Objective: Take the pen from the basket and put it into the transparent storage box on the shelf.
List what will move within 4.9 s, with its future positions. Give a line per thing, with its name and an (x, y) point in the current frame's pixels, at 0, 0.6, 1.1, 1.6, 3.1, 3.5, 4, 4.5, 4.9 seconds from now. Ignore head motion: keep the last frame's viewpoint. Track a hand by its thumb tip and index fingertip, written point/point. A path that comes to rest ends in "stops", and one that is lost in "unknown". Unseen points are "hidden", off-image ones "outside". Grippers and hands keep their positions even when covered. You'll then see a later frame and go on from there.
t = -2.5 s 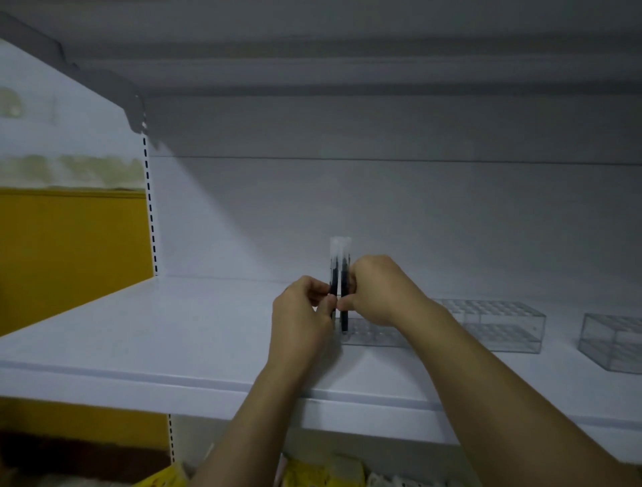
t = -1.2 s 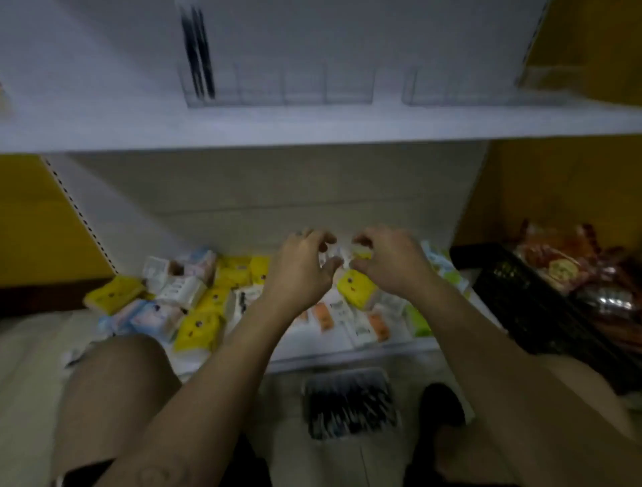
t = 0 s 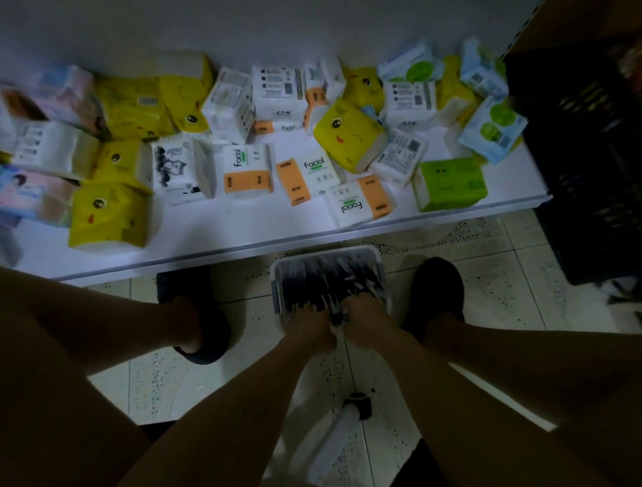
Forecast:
left hand: (327, 336)/(327, 310) (314, 313)/(316, 320) (305, 309)/(320, 301) (296, 284)/(309, 288) unknown
right hand: (348, 323)/(344, 320) (339, 320)/(338, 308) (330, 314)/(335, 306) (340, 314)/(344, 317) unknown

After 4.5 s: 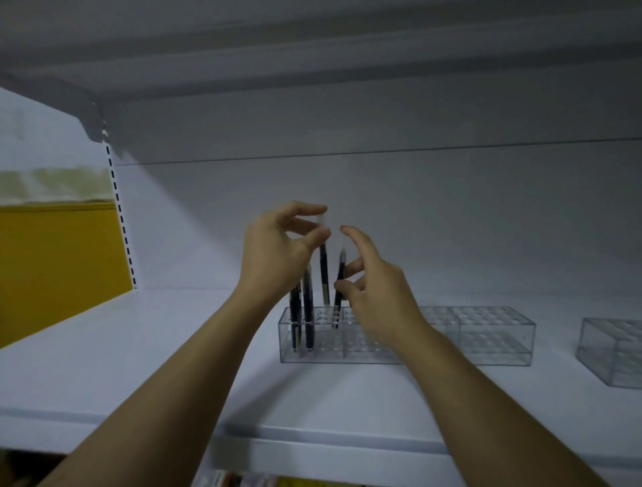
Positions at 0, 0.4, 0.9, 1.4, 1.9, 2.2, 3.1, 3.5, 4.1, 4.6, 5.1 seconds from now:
black pen with clear cap: (324, 261) (319, 260) (322, 285) (324, 286) stops
left hand: (330, 227)/(328, 207) (327, 222)/(325, 200) (330, 245)/(328, 230) (335, 240)/(331, 229) (325, 260)/(324, 227) (319, 278)/(318, 229) outside outside outside outside outside
right hand: (334, 277)/(339, 219) (335, 288)/(330, 228) (340, 300)/(335, 230) (339, 304)/(337, 231) (336, 299)/(345, 225) (350, 310)/(366, 241) outside outside outside outside outside

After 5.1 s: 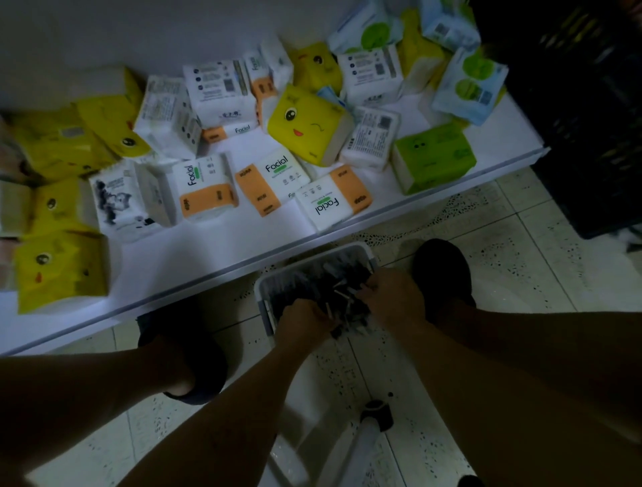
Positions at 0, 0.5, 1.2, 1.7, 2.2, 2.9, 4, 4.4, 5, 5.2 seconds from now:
black pen with clear cap: hidden (376, 279) (287, 195) hidden hidden hidden hidden hidden hidden hidden
left hand: (329, 320)/(325, 323) (315, 353)/(323, 355) (198, 256)/(213, 241) unknown
right hand: (355, 288)/(368, 291) (378, 277)/(371, 290) (290, 220)/(264, 227) unknown

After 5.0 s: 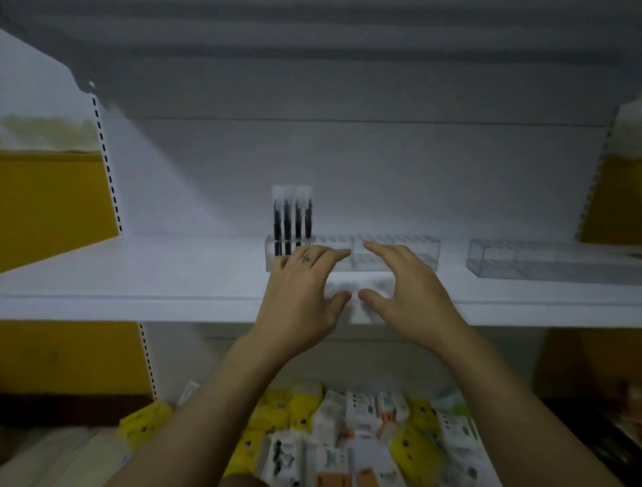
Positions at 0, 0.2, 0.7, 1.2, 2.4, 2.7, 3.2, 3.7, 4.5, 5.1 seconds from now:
left hand: (349, 294)/(347, 253) (373, 357)/(368, 315) outside outside outside outside outside outside outside outside
right hand: (358, 288)/(364, 237) (398, 346)/(402, 293) outside outside outside outside outside outside outside outside

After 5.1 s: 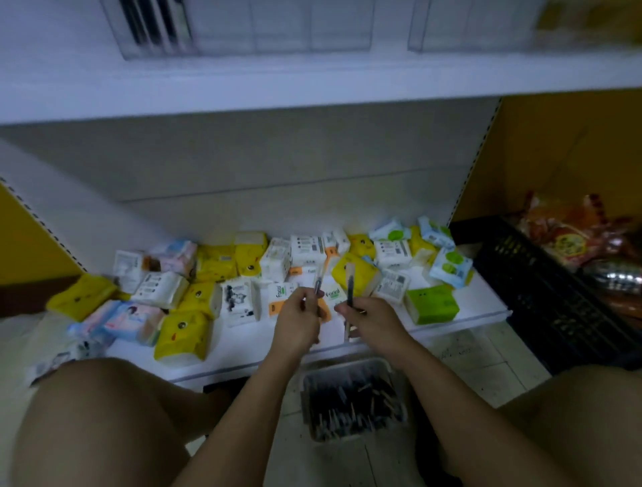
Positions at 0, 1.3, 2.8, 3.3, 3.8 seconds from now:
black pen with clear cap: (316, 298) outside outside stops
black pen with clear cap: (349, 301) outside outside stops
left hand: (314, 290)/(322, 298) outside outside (252, 64)/(246, 18) (349, 269)/(339, 242)
right hand: (340, 305)/(336, 315) outside outside (263, 64)/outside (358, 284)/(366, 246)

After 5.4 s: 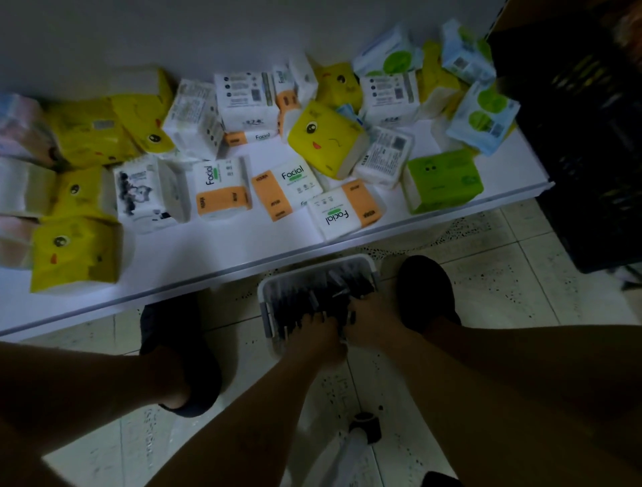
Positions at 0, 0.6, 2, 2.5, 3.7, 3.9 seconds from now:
black pen with clear cap: hidden hidden (304, 293) (285, 299) hidden hidden
left hand: (341, 342)/(333, 315) (333, 336)/(322, 314) (299, 298)/(309, 301) (279, 285)/(297, 293) unknown
right hand: (340, 330)/(346, 309) (351, 332)/(354, 317) (359, 298)/(374, 301) (354, 317)/(345, 317) unknown

